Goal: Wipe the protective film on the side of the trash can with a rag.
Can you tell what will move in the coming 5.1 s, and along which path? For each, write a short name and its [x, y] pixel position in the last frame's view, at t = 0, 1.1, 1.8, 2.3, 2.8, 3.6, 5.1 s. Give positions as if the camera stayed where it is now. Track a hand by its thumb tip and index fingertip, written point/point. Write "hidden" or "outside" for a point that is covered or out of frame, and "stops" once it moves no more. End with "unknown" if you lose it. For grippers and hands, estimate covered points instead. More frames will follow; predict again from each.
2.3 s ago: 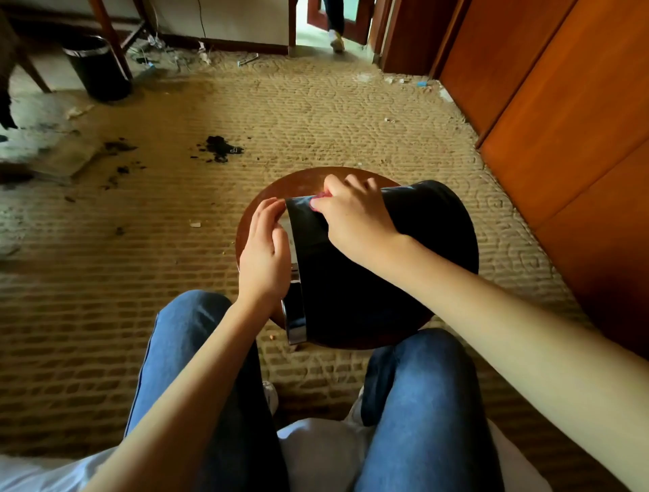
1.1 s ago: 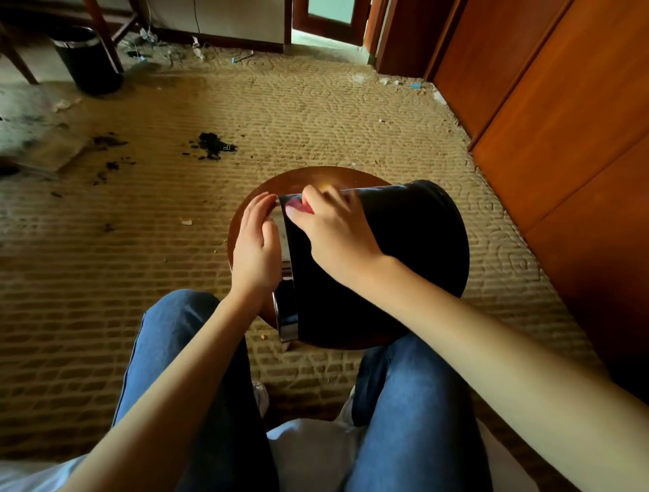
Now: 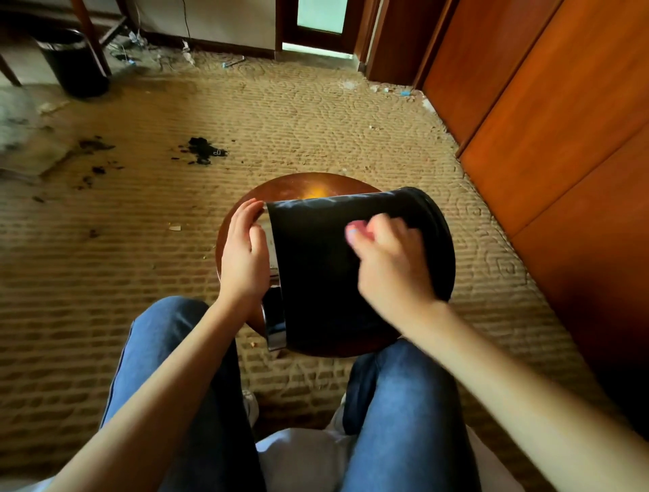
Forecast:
black trash can with chrome rim: [355, 271] [355, 269] [352, 264] [347, 254] [347, 255] [350, 255] [350, 261]
red rag: [358, 228] [314, 215] [296, 211] [377, 184] [371, 187] [418, 189] [377, 204]
left hand: [252, 225]/[259, 201] [250, 222]/[258, 200] [257, 203]/[260, 191] [255, 186]/[260, 184] [255, 188]/[261, 184] [257, 188]/[264, 186] [255, 195]/[262, 185]
right hand: [369, 258]/[358, 241] [322, 250]/[318, 235] [306, 238]/[298, 230] [374, 198]/[372, 185] [375, 201]/[359, 186] [422, 201]/[409, 186] [382, 231]/[374, 205]

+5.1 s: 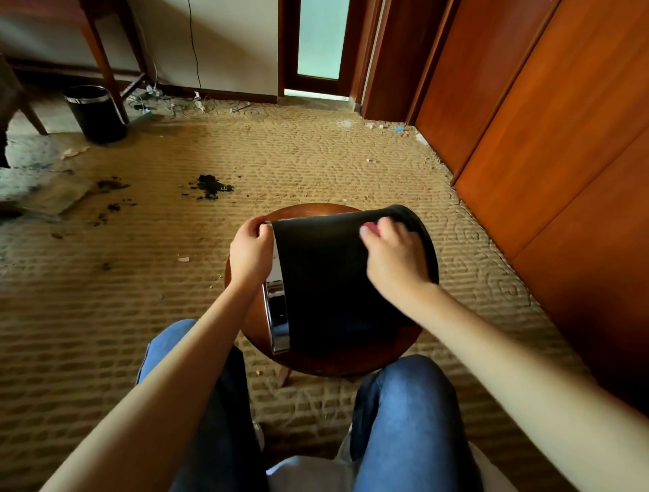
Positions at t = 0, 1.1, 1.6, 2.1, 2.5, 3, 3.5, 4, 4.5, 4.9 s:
red rag: [371, 228] [367, 287] [299, 254] [379, 224] [357, 229] [308, 231] [434, 251] [441, 257] [426, 226] [424, 233]
left hand: [263, 223]/[269, 214] [261, 213]/[272, 212] [260, 225]/[266, 217] [261, 241]/[266, 223] [260, 243]/[262, 222] [264, 238]/[258, 234] [278, 226]/[278, 244] [292, 244]/[291, 242] [293, 260]/[292, 260] [290, 250]/[281, 227]
right hand: [377, 251]/[369, 229] [383, 286]/[353, 276] [291, 261]/[290, 252] [388, 245]/[380, 228] [353, 230]/[353, 224] [314, 238]/[297, 233] [423, 221]/[419, 231] [432, 225]/[428, 223] [418, 228]/[420, 215] [422, 235]/[423, 226]

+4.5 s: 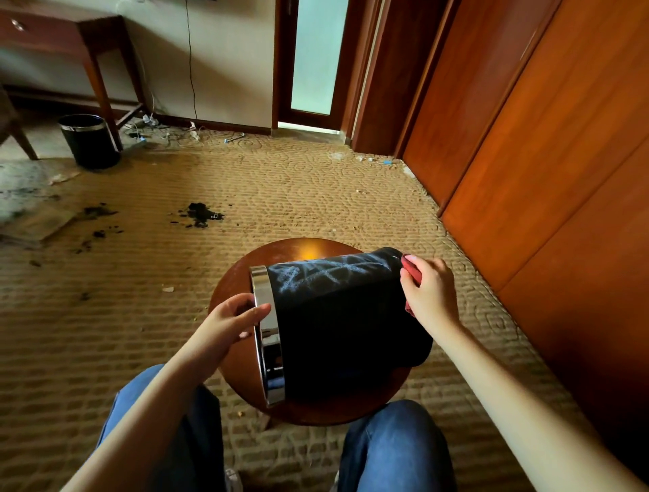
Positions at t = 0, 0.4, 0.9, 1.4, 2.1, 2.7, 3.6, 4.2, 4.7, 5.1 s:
red rag: [411, 271] [408, 278] [310, 305] [298, 314] [288, 285] [304, 301] [309, 295] [311, 303] [305, 293] [316, 292]
left hand: [277, 307]/[275, 305] [273, 296]/[266, 271] [263, 277]/[262, 260] [258, 278]/[261, 260] [260, 288]/[264, 264] [258, 286]/[264, 262] [257, 283]/[263, 263] [257, 293]/[264, 267] [259, 300]/[265, 271] [259, 300]/[265, 273]
right hand: [402, 272]/[404, 259] [406, 280]/[407, 271] [310, 320]/[300, 303] [308, 326]/[292, 309] [289, 308]/[285, 293] [315, 321]/[302, 299] [317, 325]/[308, 299] [314, 320]/[304, 300] [308, 316]/[301, 300] [320, 313]/[311, 296]

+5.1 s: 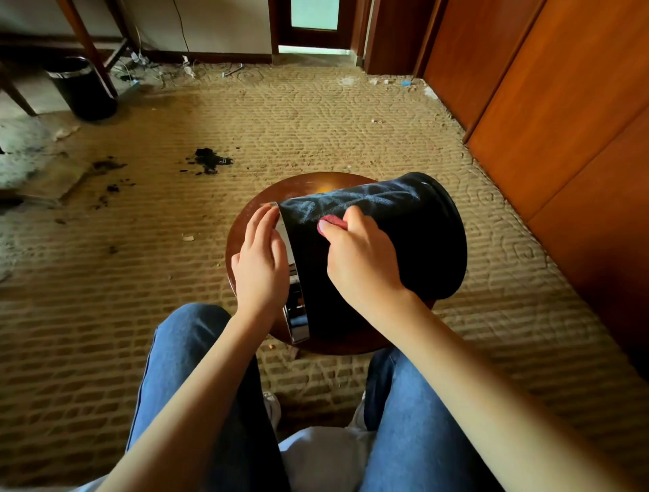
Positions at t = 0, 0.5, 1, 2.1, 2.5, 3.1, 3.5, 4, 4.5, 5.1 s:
red rag: [334, 222] [327, 218] [347, 233] [355, 216] [365, 217] [359, 214] [364, 225] [327, 236] [330, 235] [353, 228]
left hand: [272, 233]/[277, 205] [270, 230]/[274, 202] [273, 232]/[275, 202] [279, 226]/[272, 199] [281, 226]/[276, 201] [274, 216]/[272, 194] [279, 224]/[276, 198] stops
right hand: [339, 244]/[329, 227] [335, 249]/[329, 236] [356, 269]/[347, 241] [358, 234]/[349, 212] [369, 235]/[358, 219] [366, 246]/[358, 226] [369, 244]/[361, 231] [333, 255]/[326, 237] [341, 275]/[332, 239] [365, 242]/[351, 219]

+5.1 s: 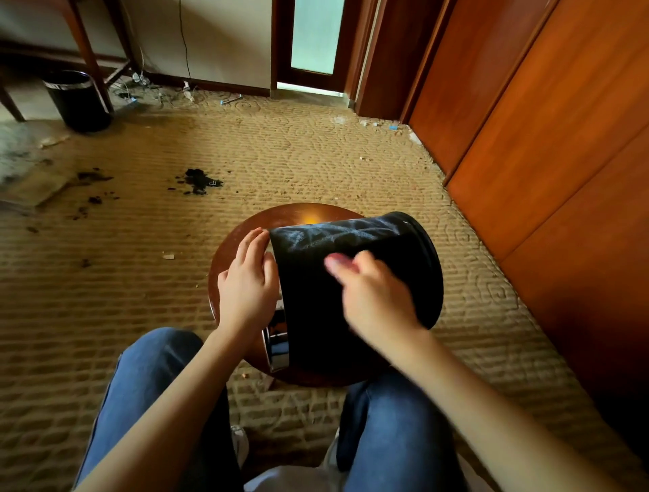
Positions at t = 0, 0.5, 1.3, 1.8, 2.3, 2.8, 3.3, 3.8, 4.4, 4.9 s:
red rag: [339, 262] [337, 265] [420, 236] [413, 223] [409, 230] [396, 250] [396, 257] [394, 268] [406, 234] [371, 255]
left hand: [267, 251]/[269, 228] [266, 255]/[270, 229] [274, 274]/[273, 241] [273, 265]/[271, 239] [267, 258]/[270, 235] stops
right hand: [349, 276]/[337, 253] [343, 278]/[328, 250] [429, 243]/[418, 231] [419, 239]/[414, 225] [414, 245]/[404, 226] [399, 256]/[386, 236] [397, 266]/[386, 240] [400, 257]/[383, 238] [412, 244]/[397, 226] [377, 275]/[359, 258]

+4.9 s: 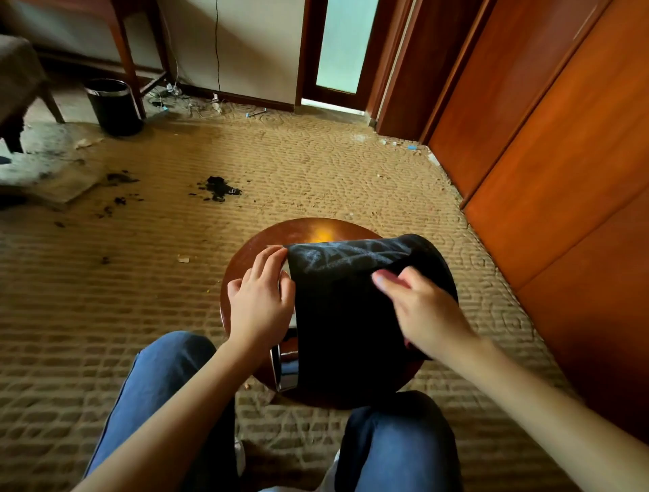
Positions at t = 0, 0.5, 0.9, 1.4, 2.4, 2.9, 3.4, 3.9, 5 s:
red rag: [386, 277] [366, 300] [354, 303] [338, 307] [312, 306] [307, 292] [341, 274] [383, 266] [418, 314]
right hand: [392, 298]/[374, 279] [374, 317]/[349, 305] [357, 318]/[339, 306] [348, 319]/[322, 306] [317, 322]/[300, 309] [316, 314]/[299, 298] [349, 296]/[336, 268] [389, 300]/[384, 271] [414, 269]/[400, 256]

